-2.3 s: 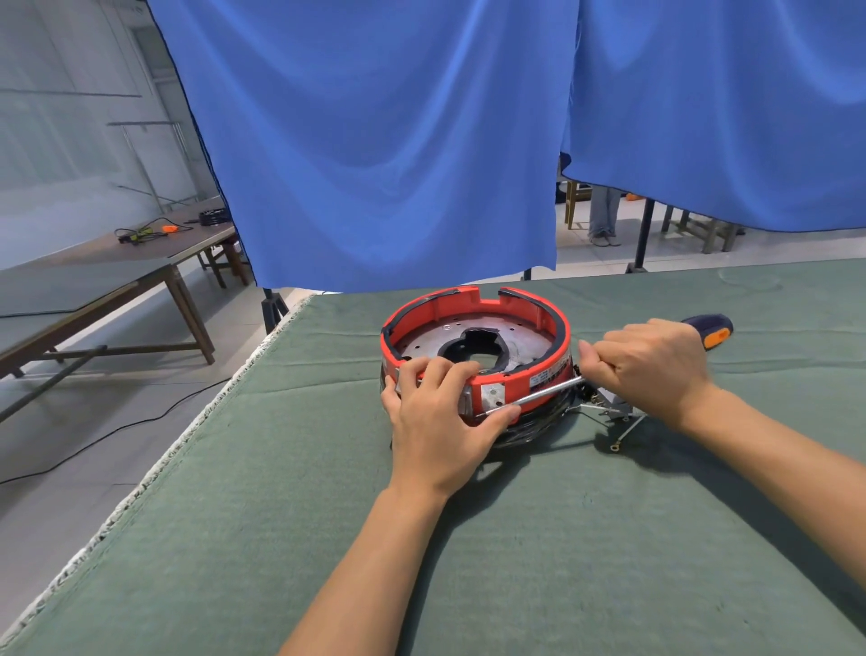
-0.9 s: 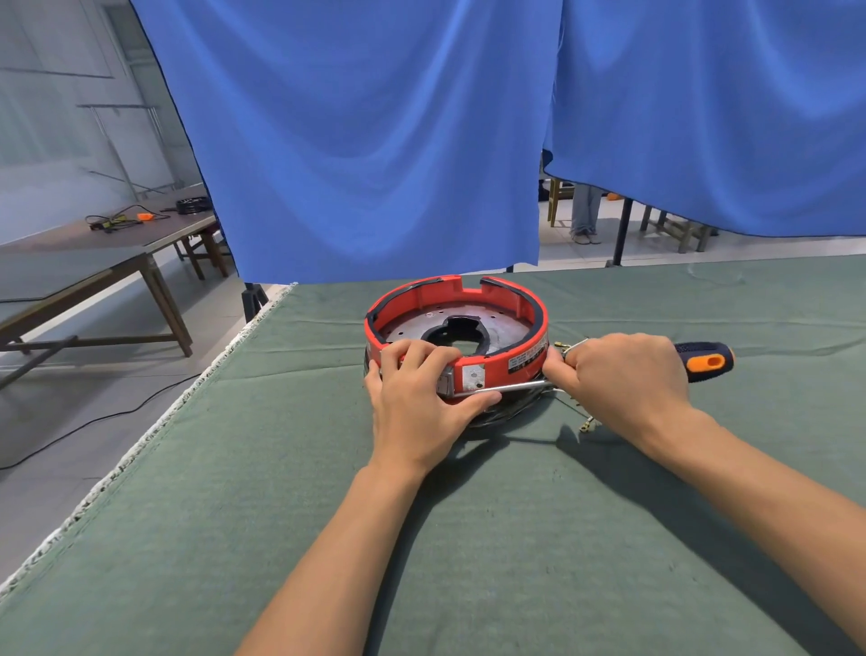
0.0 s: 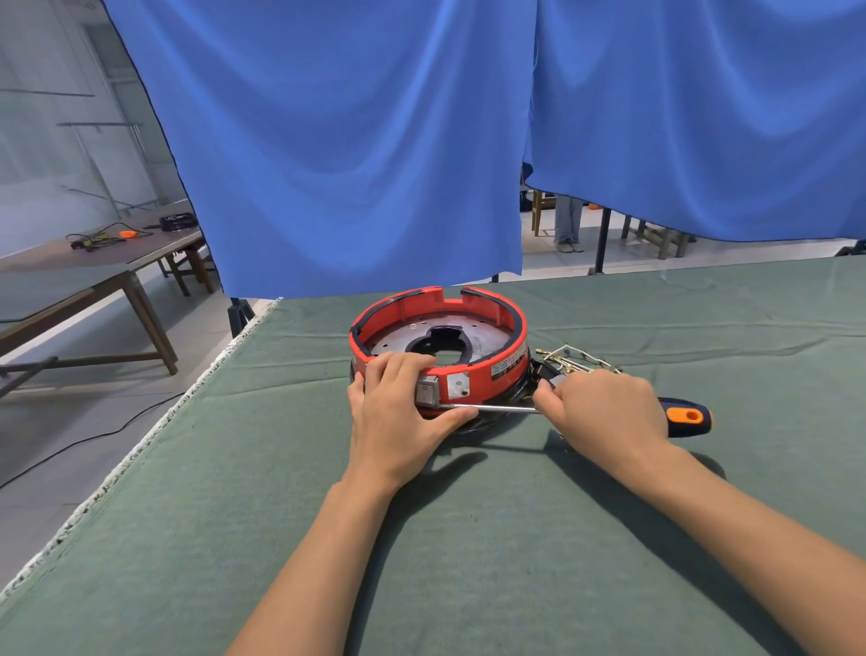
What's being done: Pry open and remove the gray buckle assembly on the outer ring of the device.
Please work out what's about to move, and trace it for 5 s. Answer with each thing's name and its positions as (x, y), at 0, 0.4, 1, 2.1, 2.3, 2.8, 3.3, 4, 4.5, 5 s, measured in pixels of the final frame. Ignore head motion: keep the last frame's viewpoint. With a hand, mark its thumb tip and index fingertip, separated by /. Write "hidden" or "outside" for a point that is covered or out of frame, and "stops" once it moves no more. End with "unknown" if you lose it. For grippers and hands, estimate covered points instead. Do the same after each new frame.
round red and black device: (438, 357) (441, 356) (439, 356) (438, 365) (438, 365) (440, 362) (439, 366) (424, 364) (412, 369) (409, 370)
black and orange screwdriver: (571, 413) (566, 412) (578, 411) (605, 410) (591, 399) (618, 382) (622, 392) (603, 398) (597, 416) (597, 418)
gray square buckle: (428, 390) (428, 391) (429, 391) (467, 388) (511, 408) (566, 399) (607, 392) hidden hidden hidden
gray square buckle: hidden hidden hidden (389, 392) (389, 392) hidden hidden hidden hidden (427, 402)
left hand: (474, 404)/(437, 359) (474, 405)/(444, 362) (451, 393)/(426, 368) (482, 391)/(462, 382) (517, 418)/(508, 399) (463, 413)/(466, 354) (454, 410)/(432, 386) (452, 418)/(433, 377) (454, 399)/(435, 373) (472, 388)/(440, 362)
right hand: (540, 372)/(573, 405) (541, 376)/(578, 414) (558, 378)/(605, 414) (582, 441)/(628, 454) (532, 385)/(552, 415) (566, 402)/(582, 389) (598, 394)/(614, 380) (553, 378)/(589, 412) (551, 409)/(602, 439) (542, 412)/(578, 424)

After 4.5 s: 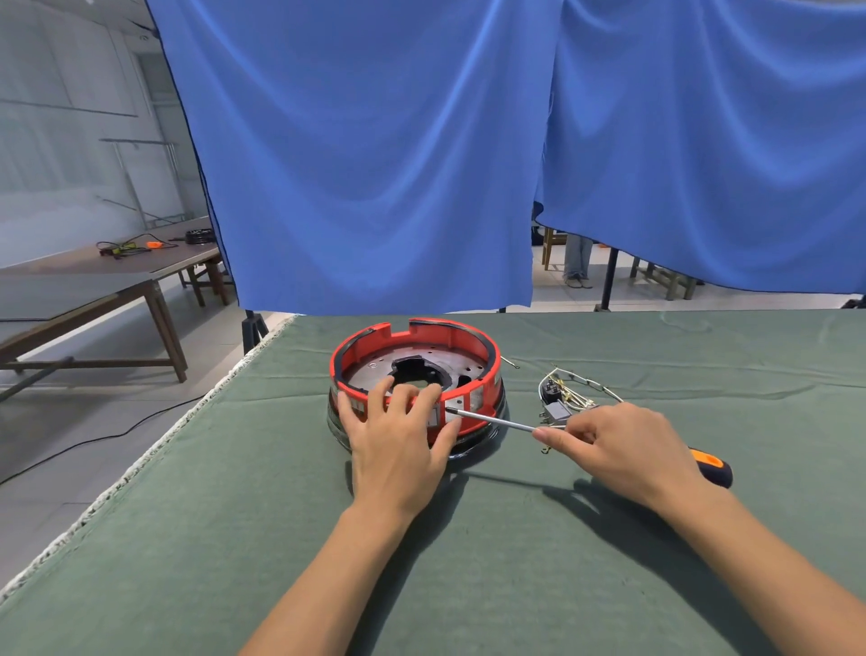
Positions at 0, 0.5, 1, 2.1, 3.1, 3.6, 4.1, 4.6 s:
black and orange screwdriver: (585, 441) (584, 443) (572, 407) (594, 412) (598, 454) (596, 452) (578, 397) (563, 365)
left hand: (454, 417)/(438, 392) (471, 408)/(443, 382) (478, 403)/(448, 389) (454, 407)/(444, 394) (435, 422)/(426, 390) (456, 405)/(438, 385) (463, 402)/(443, 390) (463, 405)/(446, 389)
right hand: (542, 431)/(589, 463) (533, 433)/(568, 449) (525, 401)/(581, 417) (568, 409)/(599, 426) (584, 453)/(600, 461) (574, 452)/(607, 475) (560, 397)/(602, 405) (539, 368)/(585, 363)

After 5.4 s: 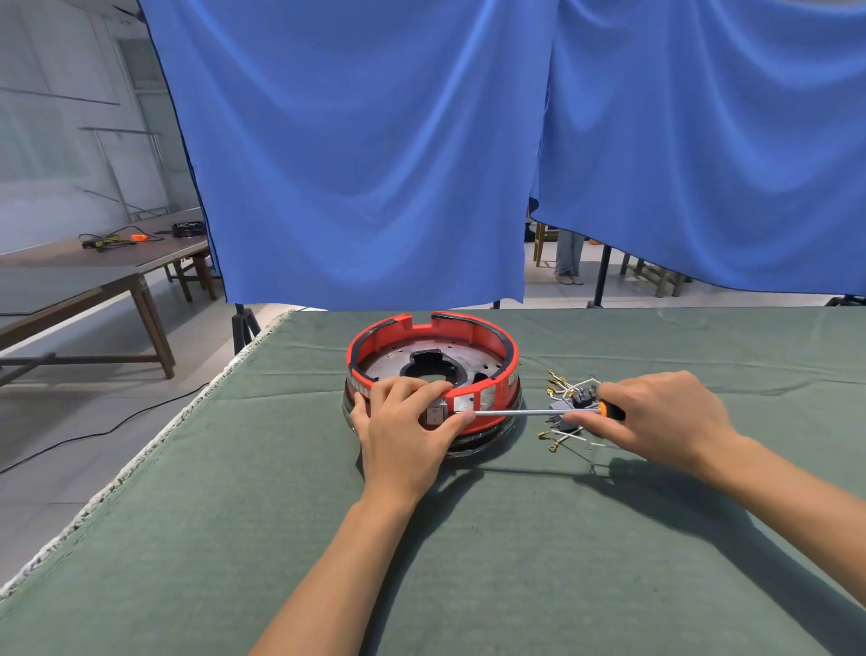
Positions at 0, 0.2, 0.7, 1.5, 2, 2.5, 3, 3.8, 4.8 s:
round red and black device: (433, 380) (434, 381) (439, 382) (439, 385) (449, 387) (454, 385) (454, 387) (460, 390) (449, 389)
black and orange screwdriver: (595, 411) (592, 395) (584, 378) (581, 362) (564, 342) (549, 342) (587, 354) (581, 353) (625, 445)
left hand: (472, 403)/(453, 382) (473, 403)/(455, 384) (479, 405)/(458, 386) (474, 391)/(450, 389) (477, 387)/(452, 398) (468, 386)/(450, 402) (486, 387)/(457, 399) (483, 389)/(455, 409) (478, 436)/(457, 385)
right hand: (570, 415)/(629, 419) (569, 398)/(625, 402) (557, 378)/(612, 381) (562, 387)/(607, 362) (546, 355)/(588, 338) (523, 351)/(577, 339) (577, 380)/(607, 354) (571, 379)/(604, 353) (605, 460)/(671, 450)

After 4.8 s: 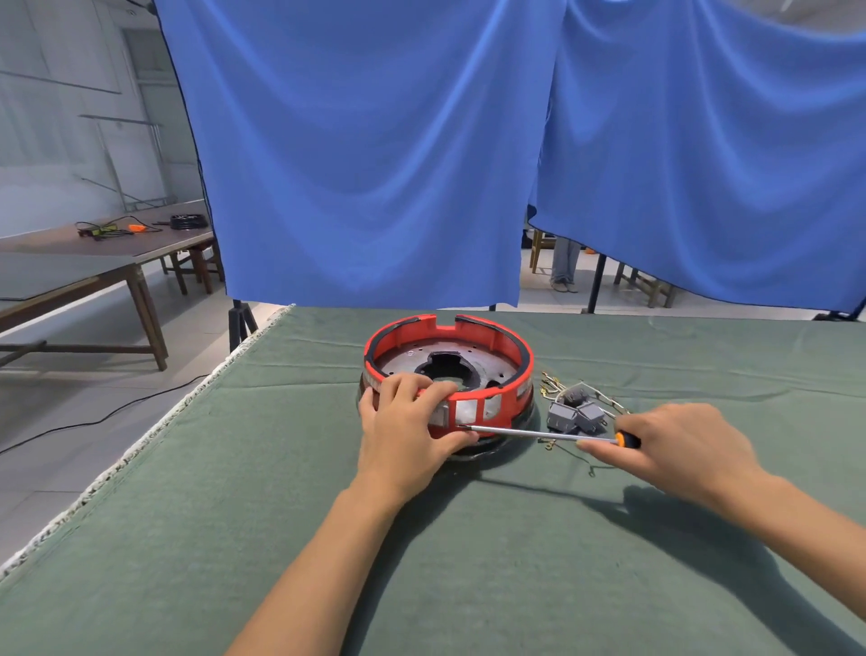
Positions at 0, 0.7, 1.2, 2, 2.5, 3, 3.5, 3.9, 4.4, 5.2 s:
black and orange screwdriver: (612, 440) (599, 441) (596, 428) (571, 382) (594, 421) (584, 423) (580, 412) (585, 413) (581, 422) (585, 431)
left hand: (474, 428)/(455, 380) (479, 427)/(444, 384) (491, 415)/(458, 387) (490, 407)/(458, 397) (490, 417)/(465, 383) (493, 420)/(462, 381) (495, 418)/(465, 380) (496, 424)/(462, 376) (459, 428)/(443, 382) (441, 435)/(438, 391)
right hand: (592, 452)/(655, 446) (573, 447)/(628, 451) (569, 433)/(628, 436) (544, 385)/(590, 383) (567, 426)/(628, 430) (562, 435)/(620, 428) (550, 423)/(606, 415) (541, 425)/(613, 414) (543, 431)/(605, 434) (536, 428)/(612, 435)

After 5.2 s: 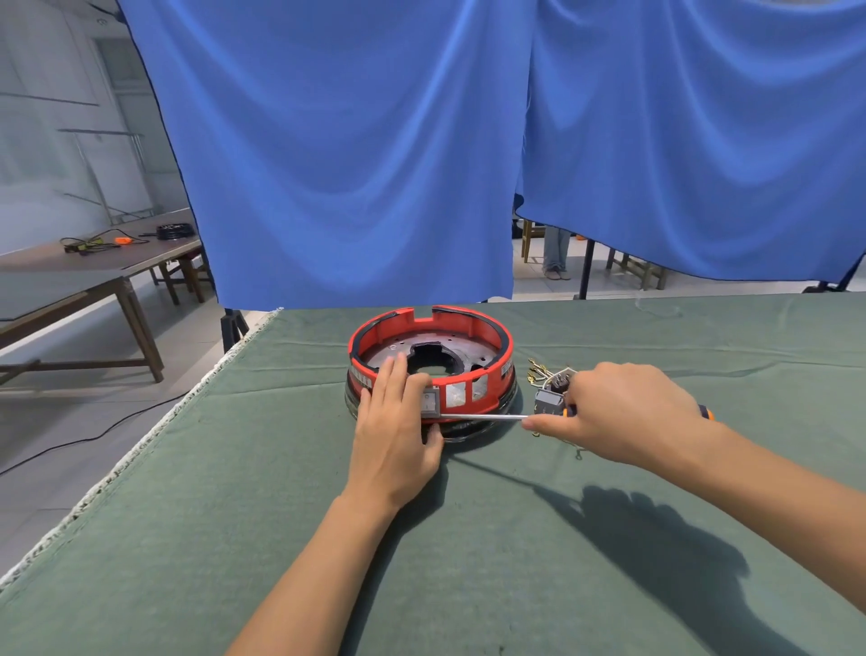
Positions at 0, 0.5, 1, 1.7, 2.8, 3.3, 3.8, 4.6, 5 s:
round red and black device: (432, 372) (434, 371) (436, 370) (431, 369) (398, 372) stops
black and orange screwdriver: (568, 415) (573, 428) (572, 390) (560, 380) (527, 375) (553, 398) (559, 403) (569, 414) (558, 417)
gray square buckle: (430, 400) (433, 404) (458, 401) (535, 383) (524, 384) stops
left hand: (429, 429)/(424, 385) (439, 419)/(428, 392) (467, 409)/(452, 385) (438, 410)/(431, 382) (425, 415)/(412, 364) (424, 397)/(406, 370) (429, 395)/(419, 374) (450, 386)/(421, 372) (446, 384)/(419, 371)
right hand: (520, 415)/(595, 418) (529, 430)/(598, 444) (549, 404)/(571, 426) (530, 380)/(539, 388) (509, 383)/(506, 373) (529, 391)/(549, 408) (535, 401)/(569, 417) (542, 410)/(574, 425) (536, 411)/(557, 428)

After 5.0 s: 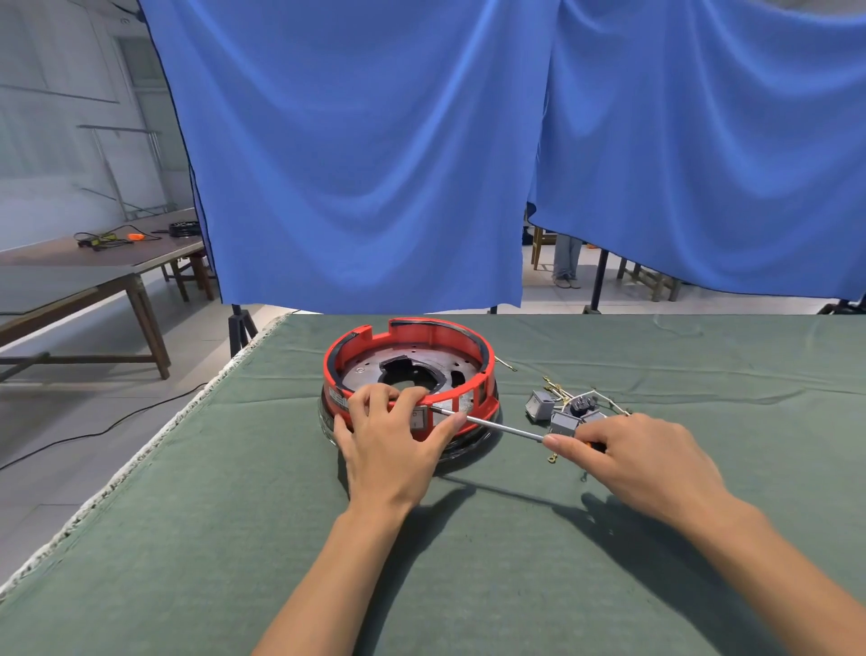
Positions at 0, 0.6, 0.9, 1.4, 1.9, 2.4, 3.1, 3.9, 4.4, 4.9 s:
black and orange screwdriver: (578, 446) (572, 431) (575, 414) (559, 375) (570, 407) (575, 426) (558, 383) (562, 388) (556, 424) (554, 399)
left hand: (460, 406)/(430, 389) (461, 404)/(433, 391) (461, 402)/(434, 391) (461, 399)/(435, 397) (460, 407)/(423, 380) (465, 415)/(429, 388) (466, 406)/(433, 399) (460, 417)/(420, 378) (467, 422)/(432, 383) (470, 417)/(437, 380)
right hand: (556, 442)/(576, 456) (546, 428)/(596, 448) (551, 419)/(580, 419) (529, 378)/(582, 377) (541, 408)/(600, 413) (553, 434)/(601, 432) (533, 397)/(581, 380) (525, 394)/(587, 392) (527, 438)/(567, 428) (520, 412)/(584, 396)

